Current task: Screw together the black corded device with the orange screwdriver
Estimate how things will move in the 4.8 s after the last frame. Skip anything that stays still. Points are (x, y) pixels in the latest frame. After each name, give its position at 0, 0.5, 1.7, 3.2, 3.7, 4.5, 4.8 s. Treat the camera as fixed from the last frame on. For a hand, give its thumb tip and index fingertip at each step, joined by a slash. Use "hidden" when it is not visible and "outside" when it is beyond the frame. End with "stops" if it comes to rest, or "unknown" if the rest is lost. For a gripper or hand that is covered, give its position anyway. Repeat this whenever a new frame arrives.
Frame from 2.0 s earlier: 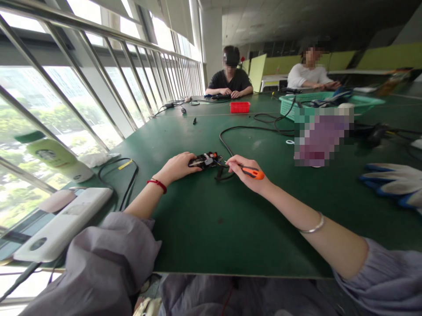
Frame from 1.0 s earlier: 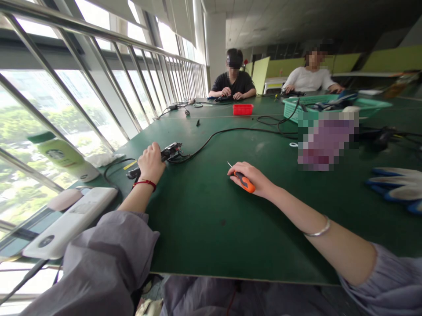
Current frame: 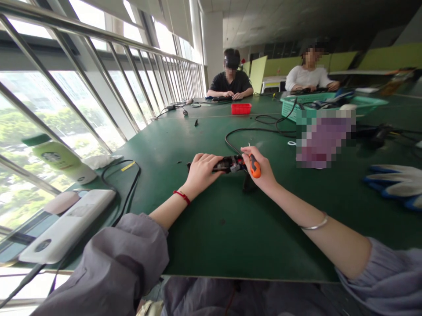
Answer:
orange screwdriver: (254, 164) (247, 167) (233, 171) (252, 157) (253, 163) stops
left hand: (223, 171)/(222, 161) (176, 158)/(181, 156) (211, 161)/(213, 160) (223, 165)/(226, 165) (223, 167)/(228, 167) (222, 166)/(227, 161) (229, 171)/(234, 167)
right hand: (244, 155)/(242, 153) (240, 166)/(239, 162) (236, 173)/(235, 162) (246, 157)/(241, 155) (243, 161)/(241, 163) (241, 158)/(240, 168) (241, 158)/(240, 168)

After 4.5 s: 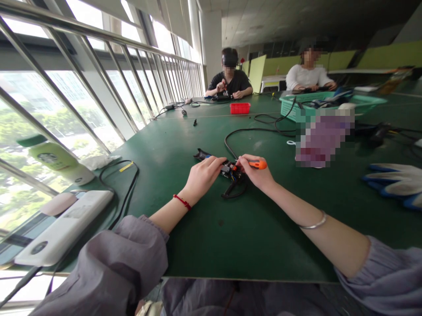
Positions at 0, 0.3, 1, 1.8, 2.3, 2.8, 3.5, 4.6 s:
orange screwdriver: (254, 164) (254, 163) (252, 164) (256, 161) (263, 157) (260, 161) (256, 147) (259, 160)
left hand: (220, 166)/(225, 161) (228, 171)/(233, 167) (226, 171)/(232, 166) (218, 171)/(217, 157) (224, 177)/(214, 168) stops
right hand: (239, 158)/(238, 168) (239, 158)/(238, 168) (239, 157)/(238, 168) (241, 157)/(251, 154) (247, 153)/(254, 155) (243, 158)/(251, 159) (243, 156)/(251, 147) (244, 156)/(253, 153)

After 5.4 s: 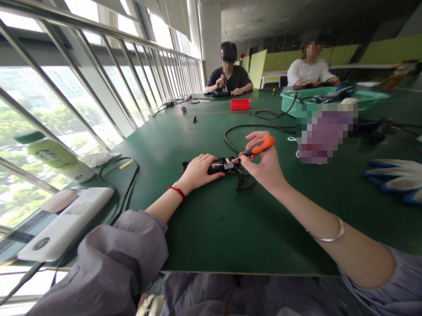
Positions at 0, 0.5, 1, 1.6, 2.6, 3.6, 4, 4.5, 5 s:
black corded device: (216, 166) (216, 166) (216, 165) (216, 166) (215, 166) (214, 165) (214, 165) (215, 164) (172, 156)
orange screwdriver: (255, 149) (260, 156) (259, 156) (258, 155) (269, 153) (258, 147) (258, 147) (265, 158) (242, 166)
left hand: (224, 174)/(217, 164) (224, 174)/(216, 164) (224, 174)/(217, 164) (224, 175)/(216, 164) (224, 174)/(216, 164) (224, 173)/(218, 164) (222, 169)/(217, 164) (219, 170)/(216, 165) (181, 156)/(172, 155)
right hand: (242, 158)/(248, 143) (243, 156)/(249, 143) (241, 154)/(250, 140) (239, 154)/(244, 144) (253, 146)/(258, 159) (250, 154)/(257, 138) (249, 154)/(256, 137) (253, 152)/(258, 137) (233, 170)/(232, 164)

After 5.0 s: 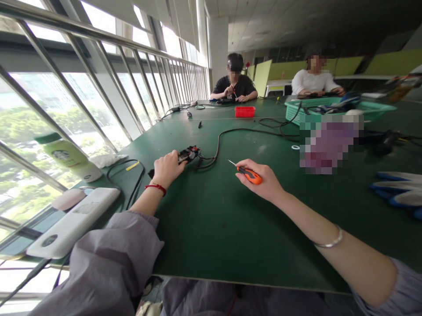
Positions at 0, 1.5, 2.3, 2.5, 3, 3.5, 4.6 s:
black corded device: (178, 160) (151, 158) (147, 152) (149, 147) (229, 169) (227, 168) (231, 164)
orange screwdriver: (247, 173) (243, 177) (242, 178) (245, 172) (257, 161) (253, 164) (253, 164)
left hand: (186, 161)/(178, 159) (156, 158)/(157, 152) (152, 153)/(156, 147) (157, 150)/(161, 141) (235, 172)/(234, 165) (163, 163)/(174, 157) (174, 162)/(176, 164)
right hand: (237, 177)/(236, 171) (236, 184)/(232, 179) (237, 184)/(232, 178) (238, 178)/(234, 172) (250, 163)/(249, 155) (251, 173)/(245, 159) (246, 174)/(245, 160)

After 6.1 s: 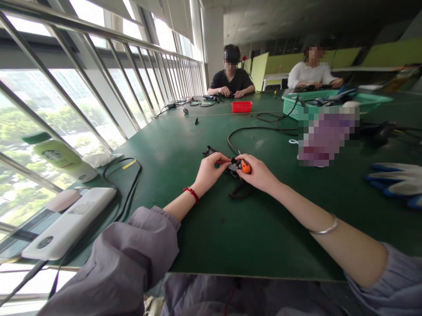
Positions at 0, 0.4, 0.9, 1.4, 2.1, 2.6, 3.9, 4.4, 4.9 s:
orange screwdriver: (243, 164) (243, 164) (243, 164) (249, 161) (272, 153) (262, 161) (269, 154) (268, 154) (263, 149)
left hand: (229, 164)/(229, 164) (229, 166)/(231, 167) (230, 164)/(234, 164) (236, 170)/(235, 172) (222, 168)/(228, 165) (224, 169)/(223, 153) (229, 173)/(220, 162) (228, 173)/(221, 163) (226, 172)/(222, 163)
right hand: (239, 172)/(235, 162) (239, 171)/(235, 162) (240, 171)/(235, 162) (240, 163)/(239, 160) (274, 142)/(274, 152) (260, 153)/(262, 161) (258, 144)/(262, 147) (258, 148)/(261, 145) (256, 152)/(262, 137)

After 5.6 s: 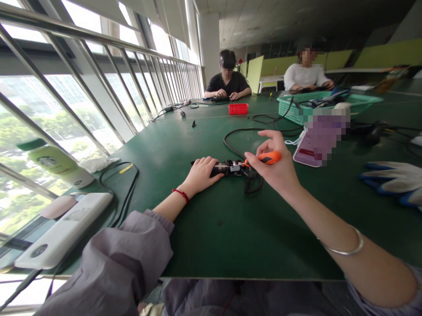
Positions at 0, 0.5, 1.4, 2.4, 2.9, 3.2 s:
orange screwdriver: (260, 160) (259, 160) (257, 152) (254, 150) (256, 149) (262, 158)
right hand: (247, 156)/(255, 139) (245, 157)/(254, 141) (245, 157)/(261, 130) (250, 158)/(258, 134) (250, 157)/(258, 134) (250, 155)/(252, 151)

